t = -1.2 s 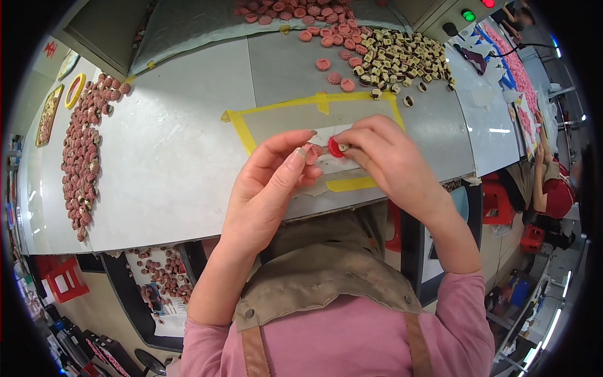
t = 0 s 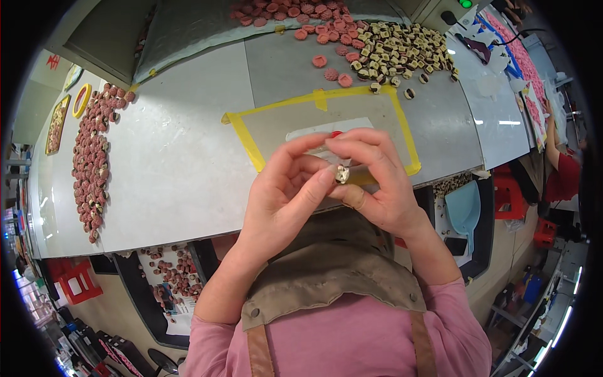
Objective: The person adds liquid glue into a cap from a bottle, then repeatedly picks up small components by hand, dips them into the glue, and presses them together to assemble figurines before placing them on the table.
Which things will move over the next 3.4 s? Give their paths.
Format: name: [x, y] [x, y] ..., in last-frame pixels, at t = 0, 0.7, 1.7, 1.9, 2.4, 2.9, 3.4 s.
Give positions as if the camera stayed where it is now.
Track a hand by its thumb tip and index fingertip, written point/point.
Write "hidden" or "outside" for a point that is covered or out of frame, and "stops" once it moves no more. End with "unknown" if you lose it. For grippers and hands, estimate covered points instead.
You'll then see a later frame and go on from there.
small round pink shell piece: [345, 80] [345, 80] [292, 97] [279, 153] [311, 154] [315, 154] [314, 162]
small cream and brown figurine piece: [409, 93] [409, 93] [385, 122] [382, 126] [334, 141] [344, 140] [324, 162]
left hand: [323, 171]/[322, 140] [237, 141]/[235, 120] [301, 104]/[301, 92] [286, 161]/[290, 145] [308, 166]/[309, 139] [306, 158]/[311, 141] [308, 167]/[310, 140]
right hand: [336, 177]/[339, 150] [371, 135]/[374, 109] [392, 130]/[388, 117] [393, 134]/[389, 121] [346, 147]/[340, 133] [354, 148]/[346, 133] [327, 173]/[329, 146]

